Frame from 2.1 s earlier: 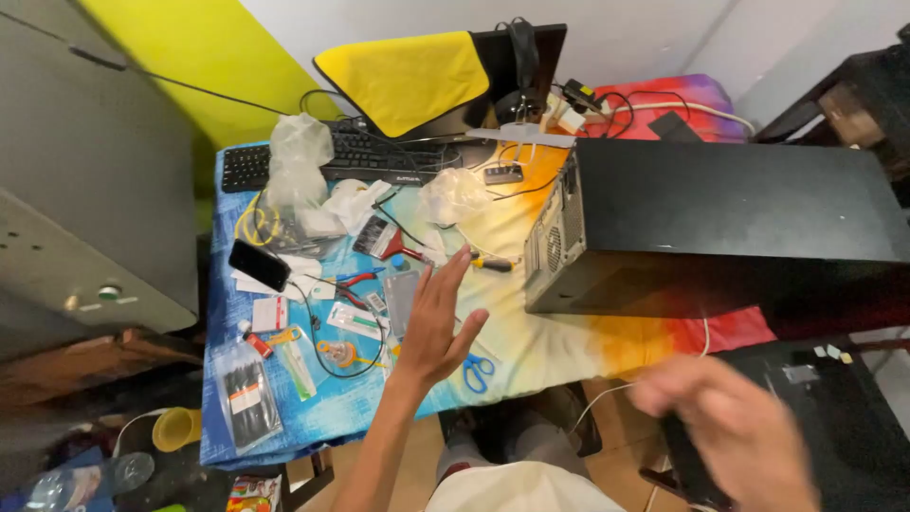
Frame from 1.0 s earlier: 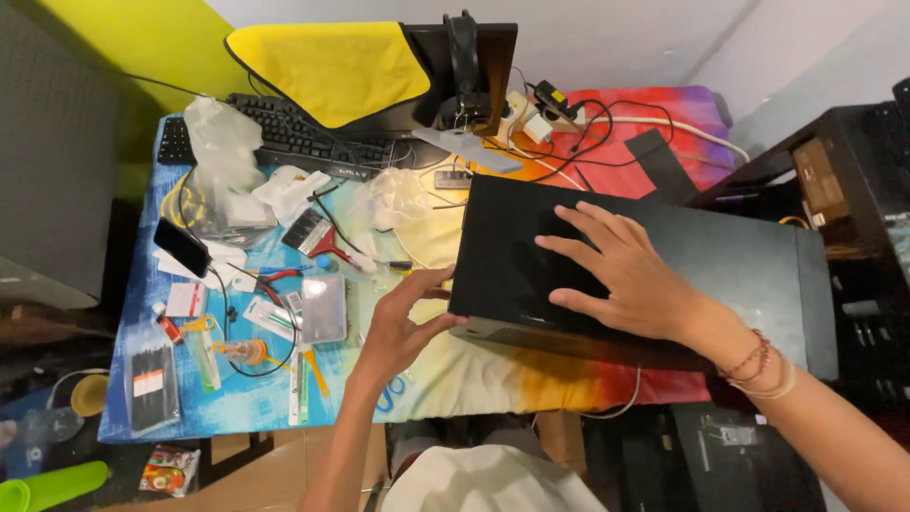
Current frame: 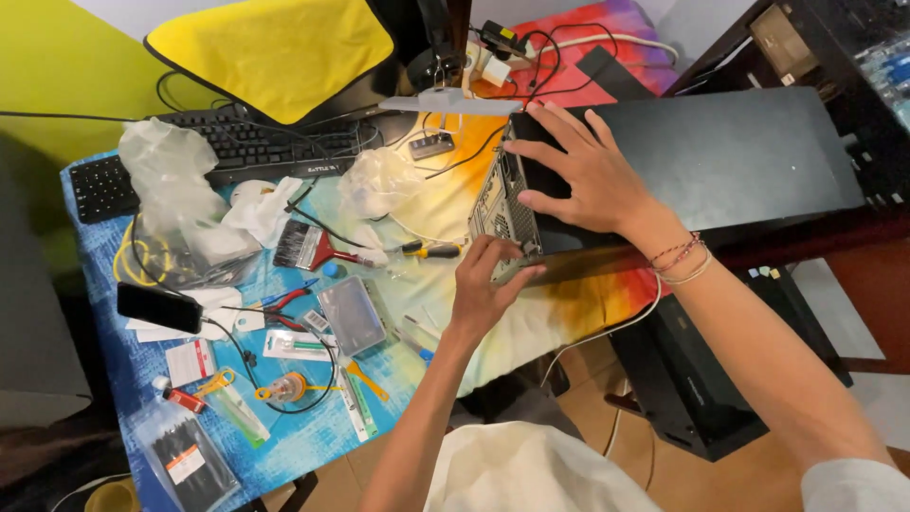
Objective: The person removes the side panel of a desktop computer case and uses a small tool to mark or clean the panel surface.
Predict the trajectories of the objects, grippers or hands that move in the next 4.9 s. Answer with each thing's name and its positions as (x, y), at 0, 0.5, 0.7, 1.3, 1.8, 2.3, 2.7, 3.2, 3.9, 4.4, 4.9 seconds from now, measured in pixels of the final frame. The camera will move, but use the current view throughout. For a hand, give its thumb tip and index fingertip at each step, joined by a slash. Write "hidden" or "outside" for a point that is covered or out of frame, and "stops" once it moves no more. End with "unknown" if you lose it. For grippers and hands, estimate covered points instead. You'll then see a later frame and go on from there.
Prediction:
black vented computer side panel: (626, 259) (626, 259) (626, 259) (636, 258) (650, 277) (635, 273) (639, 276) (659, 315) (630, 374) (543, 423) (416, 431)
left hand: (538, 266)/(520, 255) (525, 272)/(512, 262) (559, 278)/(498, 227) (555, 270)/(511, 221) (560, 283)/(500, 245) (542, 276)/(500, 242) (544, 276)/(500, 235) (557, 333)/(538, 327) (523, 392)/(504, 372) (450, 497)/(432, 457) outside/(300, 500)
right hand: (513, 199)/(509, 148) (516, 194)/(513, 145) (522, 191)/(510, 147) (517, 199)/(509, 153) (613, 260)/(563, 201) (592, 255)/(560, 205) (583, 255)/(565, 201) (673, 337)/(642, 307) (635, 343)/(625, 337) (608, 351)/(615, 333) (509, 371)/(508, 351)

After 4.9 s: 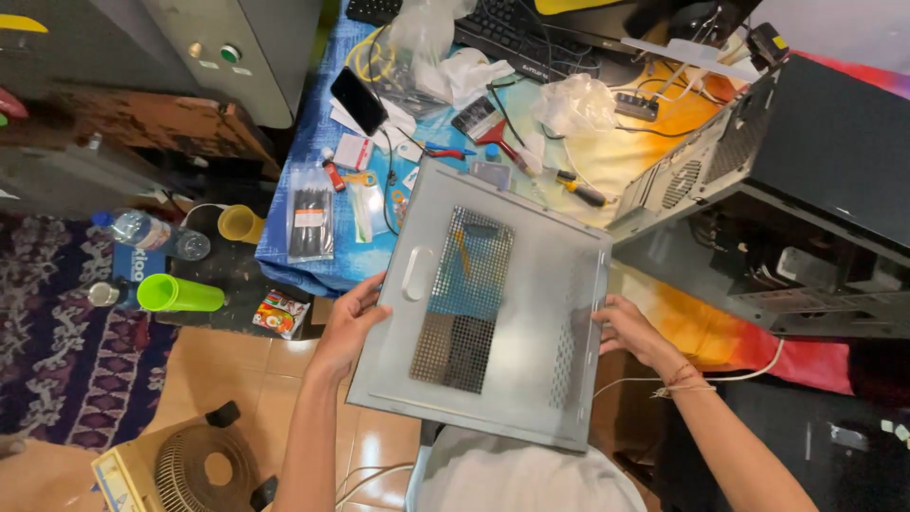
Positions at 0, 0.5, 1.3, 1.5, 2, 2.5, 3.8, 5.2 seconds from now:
black vented computer side panel: (486, 303) (472, 221) (507, 227) (510, 220) (511, 213) (509, 215) stops
left hand: (388, 308)/(390, 273) (365, 256)/(361, 221) (428, 240)/(413, 219) (432, 238)/(419, 218) (428, 246)/(424, 227) (424, 238)/(426, 241) (464, 248)/(468, 238) (416, 248)/(418, 255)
right hand: (591, 314)/(595, 304) (547, 232)/(573, 214) (573, 189)/(594, 191) (569, 193)/(589, 194) (512, 211)/(511, 221) (500, 229)/(502, 228) (517, 256)/(517, 253) (580, 268)/(598, 258)

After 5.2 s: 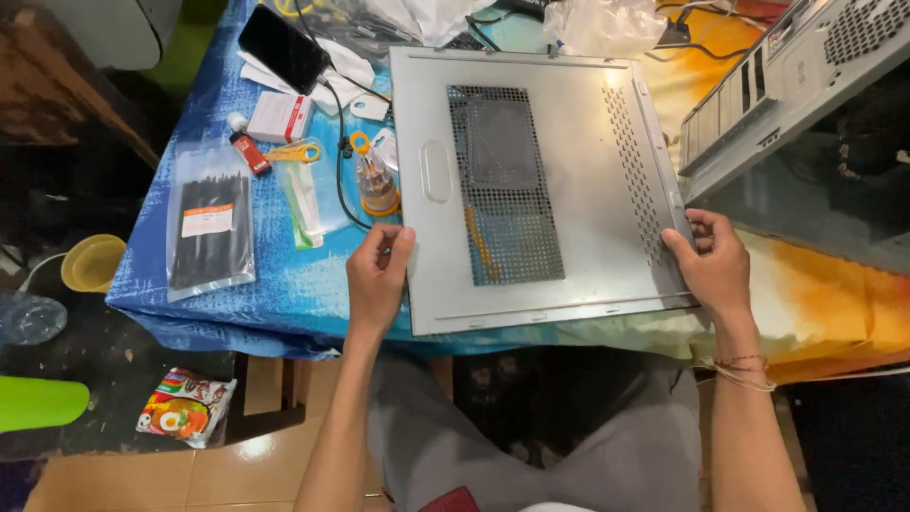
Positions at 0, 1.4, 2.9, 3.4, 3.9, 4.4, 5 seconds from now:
black vented computer side panel: (540, 185) (542, 200) (542, 198) (545, 199) (556, 209) (558, 201) (559, 164)
left hand: (408, 232)/(411, 248) (421, 239)/(422, 257) (411, 238)/(408, 262) (416, 239)/(413, 250) (391, 215)/(349, 167) (364, 177)/(323, 140) (387, 195)/(402, 180)
right hand: (669, 233)/(688, 217) (680, 231)/(683, 235) (683, 234)/(686, 233) (680, 236)/(686, 242) (682, 231)/(683, 239) (681, 216)/(674, 222) (710, 216)/(700, 202)

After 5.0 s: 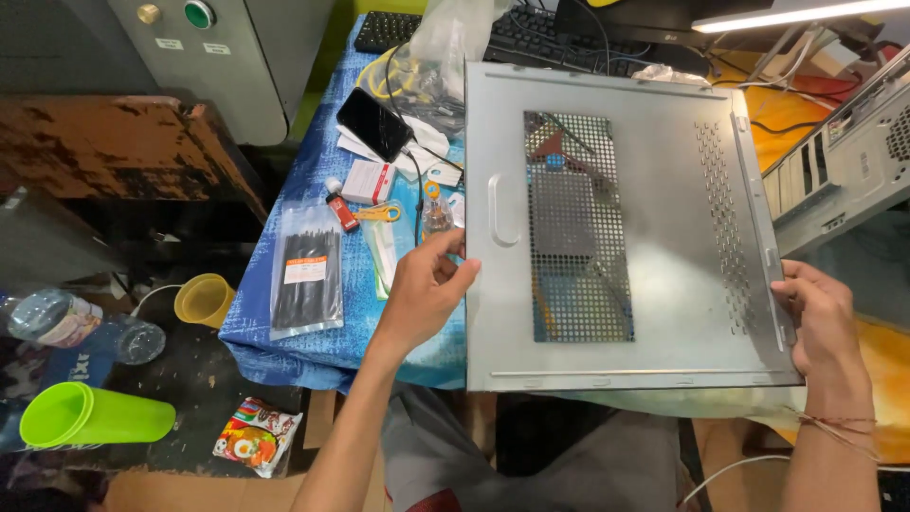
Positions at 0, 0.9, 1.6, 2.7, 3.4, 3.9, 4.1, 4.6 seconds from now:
black vented computer side panel: (623, 232) (638, 112) (595, 291) (603, 324) (573, 390) (585, 340) (602, 297) (608, 280)
left hand: (475, 261)/(487, 247) (410, 87)/(428, 51) (472, 243)/(429, 187) (460, 271)/(445, 247) (408, 347)/(401, 371) (428, 260)/(425, 294) (469, 192)/(472, 206) (510, 265)/(504, 232)
right hand: (776, 287)/(765, 273) (906, 108)/(758, 130) (716, 268)/(731, 217) (743, 272)/(729, 273) (756, 348)/(818, 353) (749, 331)/(739, 348) (754, 287)/(733, 285) (746, 266)/(748, 266)

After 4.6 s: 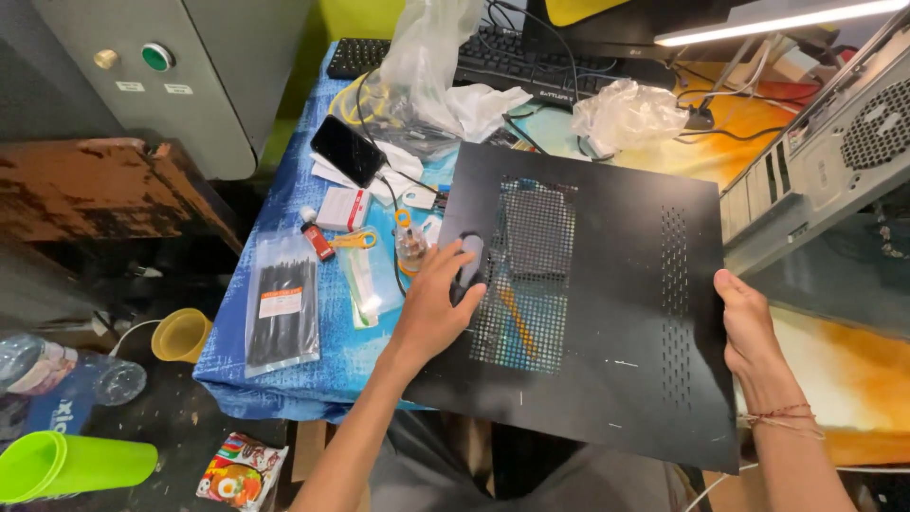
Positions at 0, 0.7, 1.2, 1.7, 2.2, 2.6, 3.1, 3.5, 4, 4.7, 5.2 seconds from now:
black vented computer side panel: (583, 296) (570, 283) (574, 274) (574, 270) (566, 244) (562, 246) (549, 231) (549, 234) (560, 232) (565, 244) (578, 248)
clear and orange screwdriver bit set: (409, 245) (408, 236) (409, 235) (409, 235) (409, 235) (409, 235) (356, 201) (351, 199) (394, 173) (416, 155) (416, 155)
left hand: (481, 288)/(475, 254) (419, 254)/(401, 218) (436, 294)/(421, 285) (434, 277)/(429, 258) (432, 258)/(430, 251) (394, 264)/(386, 240) (390, 229)/(351, 198) (387, 223)/(352, 194) (412, 212)/(392, 174) (448, 243)/(443, 229) (448, 217)/(445, 206)
right hand: (718, 275)/(722, 274) (657, 277)/(679, 242) (513, 299)/(514, 253) (552, 281)/(559, 231) (630, 302)/(623, 272) (598, 309)/(585, 274) (438, 274)/(440, 236) (425, 279)/(430, 227) (435, 279)/(435, 231) (653, 255)/(667, 230) (705, 268)/(714, 247)

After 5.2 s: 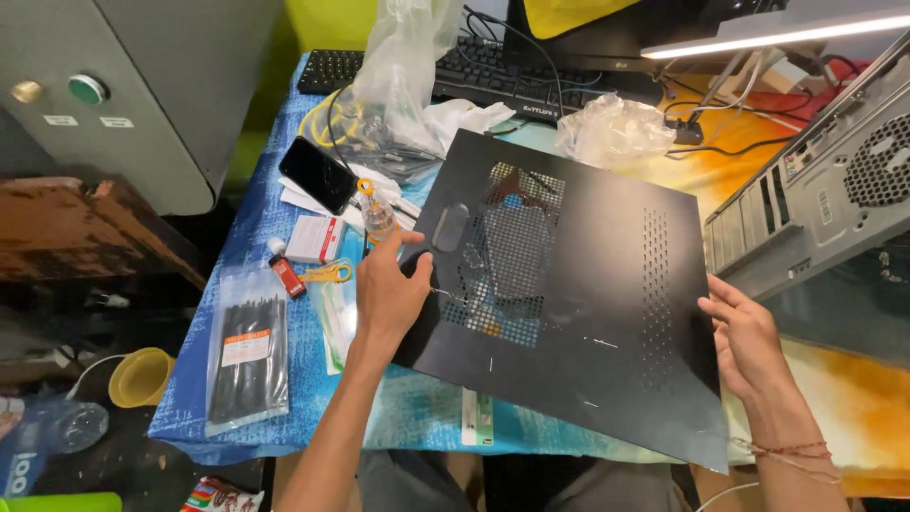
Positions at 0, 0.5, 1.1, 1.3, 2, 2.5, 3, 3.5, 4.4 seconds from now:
black vented computer side panel: (566, 284) (538, 224) (540, 190) (545, 189) (525, 194) (550, 140) (545, 143) (545, 151) (546, 184)
left hand: (425, 255)/(421, 242) (444, 97)/(445, 68) (524, 351)/(516, 286) (490, 325)/(513, 290) (496, 305)/(495, 263) (484, 261)/(475, 228) (475, 260)/(472, 228) (475, 267)/(473, 234) (502, 290)/(500, 254)
right hand: (700, 304)/(708, 277) (653, 309)/(649, 279) (581, 298)/(581, 266) (581, 292)/(580, 259) (557, 290)/(554, 308) (605, 300)/(590, 292) (603, 304)/(592, 302) (599, 304)/(590, 302) (577, 287)/(565, 260)

